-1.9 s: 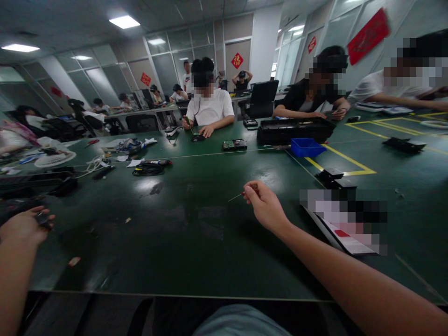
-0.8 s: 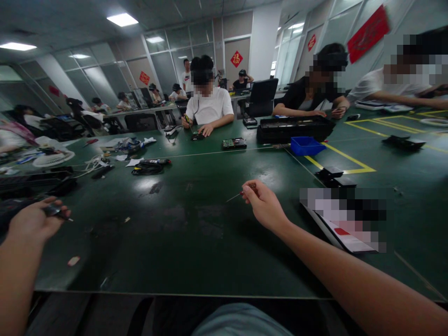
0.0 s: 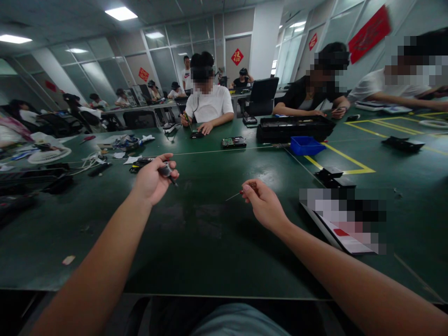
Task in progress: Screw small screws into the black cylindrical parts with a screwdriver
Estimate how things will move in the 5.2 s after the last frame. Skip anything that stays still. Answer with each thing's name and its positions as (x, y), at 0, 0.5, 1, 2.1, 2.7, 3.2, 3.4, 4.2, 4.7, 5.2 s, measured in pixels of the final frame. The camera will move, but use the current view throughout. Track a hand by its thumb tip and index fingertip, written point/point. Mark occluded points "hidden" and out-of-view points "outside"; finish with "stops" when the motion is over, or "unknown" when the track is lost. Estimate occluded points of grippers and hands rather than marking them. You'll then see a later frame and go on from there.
black cylindrical part: (165, 172) (213, 188) (218, 193) stops
left hand: (167, 165)/(171, 156) (215, 188)/(218, 175) (222, 198)/(224, 190) (226, 199)/(228, 188) stops
right hand: (244, 186)/(241, 189) (245, 186)/(241, 189) (242, 187)/(242, 193) (242, 184)/(252, 199) (241, 191)/(240, 187) (241, 188)/(238, 184) (245, 182)/(239, 193) (245, 191)/(238, 188) (247, 182)/(244, 183) (252, 178)/(250, 183)

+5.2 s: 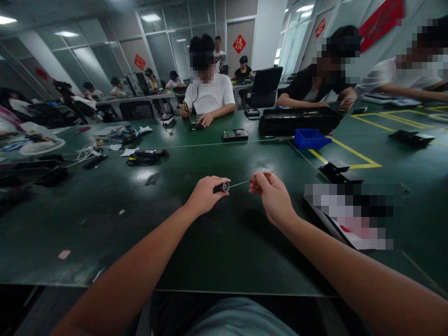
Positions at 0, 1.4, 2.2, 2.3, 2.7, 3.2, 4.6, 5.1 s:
black cylindrical part: (223, 188) (221, 188) (215, 183) (215, 184) (223, 193) (209, 184) hidden hidden
left hand: (228, 193)/(231, 182) (226, 195)/(229, 183) (225, 183)/(221, 180) (226, 185)/(222, 182) (228, 195)/(229, 191) (215, 184)/(216, 187) unknown
right hand: (255, 172)/(253, 176) (252, 176)/(250, 179) (251, 177)/(248, 180) (251, 177)/(248, 180) (251, 177)/(248, 180) (251, 176)/(248, 180) (247, 179)/(244, 183) (246, 179)/(243, 183)

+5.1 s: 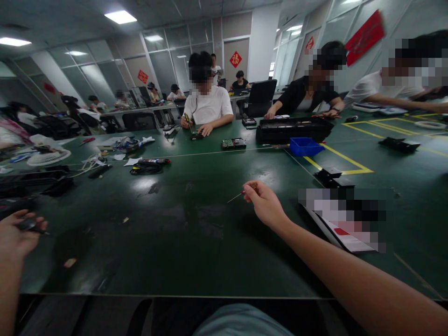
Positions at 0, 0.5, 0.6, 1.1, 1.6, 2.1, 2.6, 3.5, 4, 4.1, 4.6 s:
black cylindrical part: hidden hidden (86, 192) (157, 173) (213, 185) (220, 195) stops
right hand: (245, 186)/(242, 190) (245, 186)/(242, 190) (245, 186)/(242, 190) (245, 185)/(242, 189) (245, 186)/(243, 190) (243, 187)/(242, 193) (250, 182)/(247, 183) (244, 189)/(243, 188) (244, 186)/(243, 172) (246, 184)/(244, 171) (250, 187)/(241, 183)

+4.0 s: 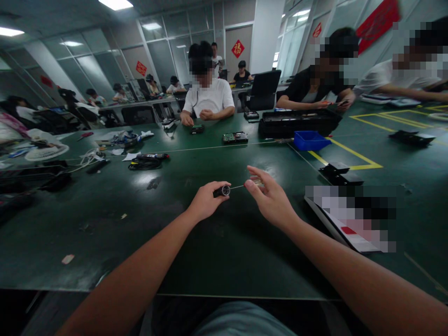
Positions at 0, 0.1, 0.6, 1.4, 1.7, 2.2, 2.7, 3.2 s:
right hand: (246, 182)/(245, 167) (249, 180)/(246, 167) (252, 183)/(243, 179) (260, 173)/(256, 180) (258, 174)/(255, 178) (252, 179)/(249, 182) stops

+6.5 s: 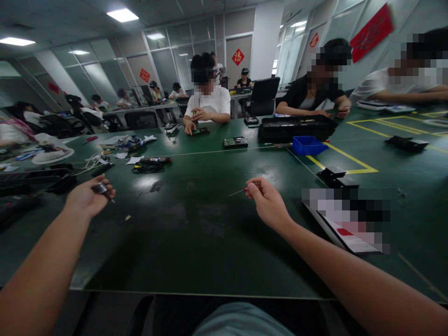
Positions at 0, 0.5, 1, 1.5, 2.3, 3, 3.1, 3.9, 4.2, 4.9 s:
small red-handled screwdriver: (241, 191) (241, 190) (241, 191) (239, 200) (243, 187) (242, 189) (242, 190) stops
black cylindrical part: (100, 189) (173, 175) (215, 188) (222, 195) stops
left hand: (104, 186)/(103, 179) (176, 171)/(178, 161) (215, 190)/(221, 173) (223, 200)/(230, 191) stops
right hand: (249, 183)/(245, 186) (250, 183)/(246, 186) (250, 183)/(247, 186) (244, 188)/(243, 194) (253, 181)/(250, 181) (248, 182)/(250, 192) (247, 182)/(254, 198) (244, 191)/(242, 191) (248, 183)/(242, 189) (250, 184)/(245, 186)

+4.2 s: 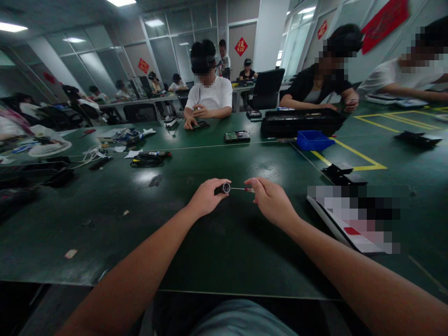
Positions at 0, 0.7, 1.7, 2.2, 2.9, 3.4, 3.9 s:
right hand: (251, 179)/(244, 185) (253, 180)/(247, 182) (258, 174)/(254, 179) (254, 177)/(250, 181) (252, 179)/(249, 182) (253, 179)/(251, 182) (256, 177)/(253, 180)

